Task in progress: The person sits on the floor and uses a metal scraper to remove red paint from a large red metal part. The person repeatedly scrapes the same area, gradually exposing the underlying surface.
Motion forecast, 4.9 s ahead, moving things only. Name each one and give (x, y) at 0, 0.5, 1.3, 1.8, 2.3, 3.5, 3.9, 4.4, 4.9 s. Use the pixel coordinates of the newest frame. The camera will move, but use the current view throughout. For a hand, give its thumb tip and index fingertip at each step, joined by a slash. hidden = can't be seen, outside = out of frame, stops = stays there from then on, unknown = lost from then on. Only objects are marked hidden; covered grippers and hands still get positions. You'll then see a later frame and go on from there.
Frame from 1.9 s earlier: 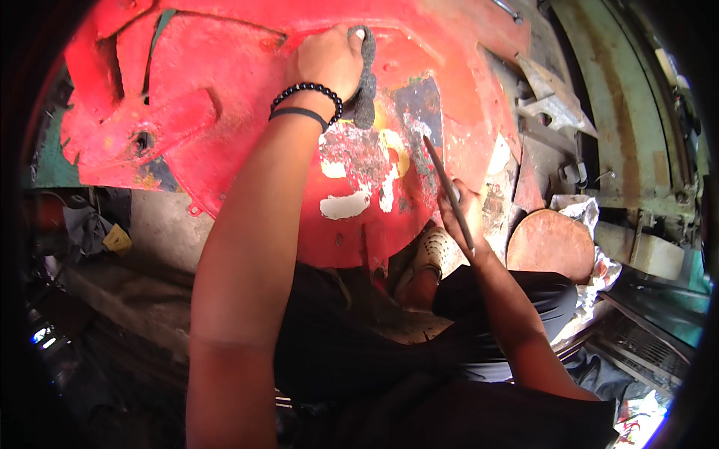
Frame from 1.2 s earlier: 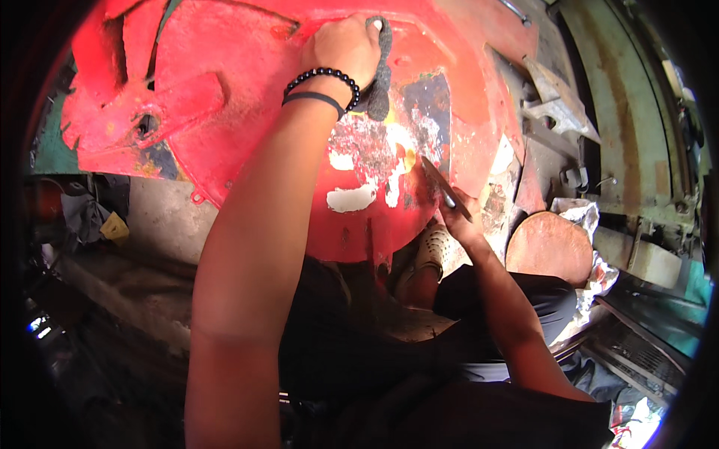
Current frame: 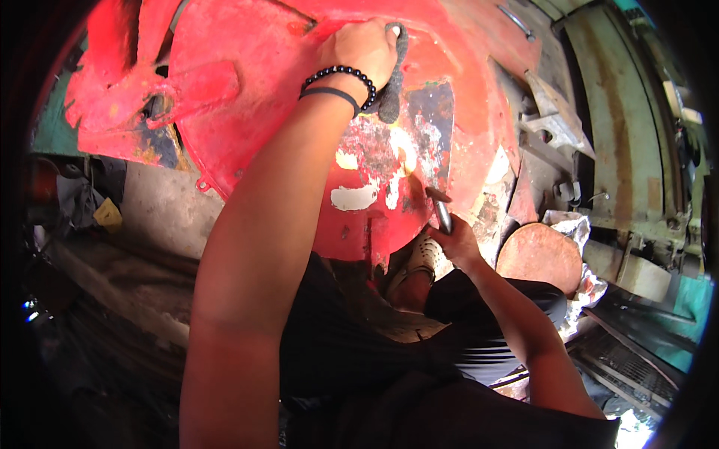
metal chipping hammer (paint scraper): (440, 205) (446, 190) (440, 191) (440, 189) (445, 194) (447, 198) (447, 197) (443, 199) (437, 193)
right hand: (429, 230)/(436, 226) (437, 202)/(440, 199) (435, 199)/(439, 190) (438, 200)/(440, 190) (436, 206)/(438, 197) (439, 208)/(441, 204) (441, 206)/(445, 205) (438, 208)/(442, 205) (438, 205)/(442, 198)

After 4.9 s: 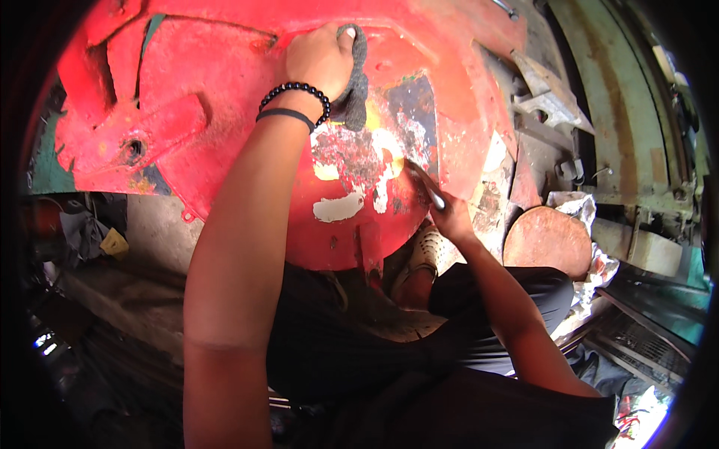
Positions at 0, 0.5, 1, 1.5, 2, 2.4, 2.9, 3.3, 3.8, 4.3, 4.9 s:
metal chipping hammer (paint scraper): (430, 190) (430, 189) (446, 185) (430, 191) (435, 197) (453, 199) (435, 193) (431, 197) (411, 193) (414, 178) (417, 186)
right hand: (432, 201)/(435, 194) (432, 202)/(435, 201) (436, 196)/(439, 192) (427, 207)/(430, 195) (430, 213)/(433, 205) (438, 201)/(444, 200) (434, 205)/(437, 203) (433, 207)/(437, 204) (417, 209)/(429, 198) (427, 198)/(438, 184) (428, 202)/(440, 188)

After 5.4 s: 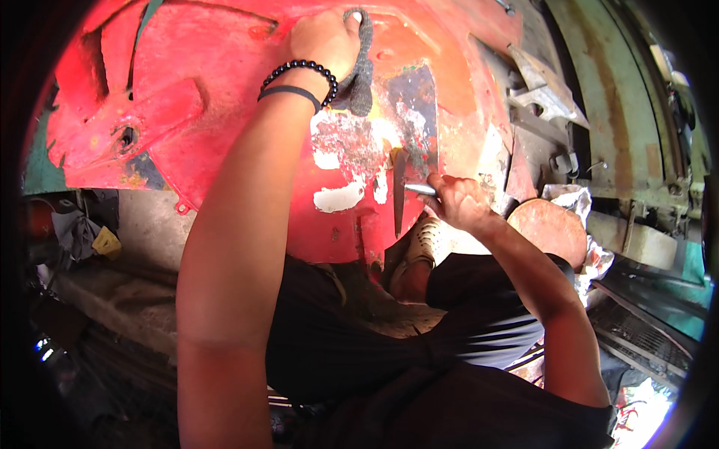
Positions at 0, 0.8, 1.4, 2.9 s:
left hand: (353, 15)/(340, 29) (351, 17)/(338, 29) (352, 15)/(339, 26) (347, 16)/(330, 15)

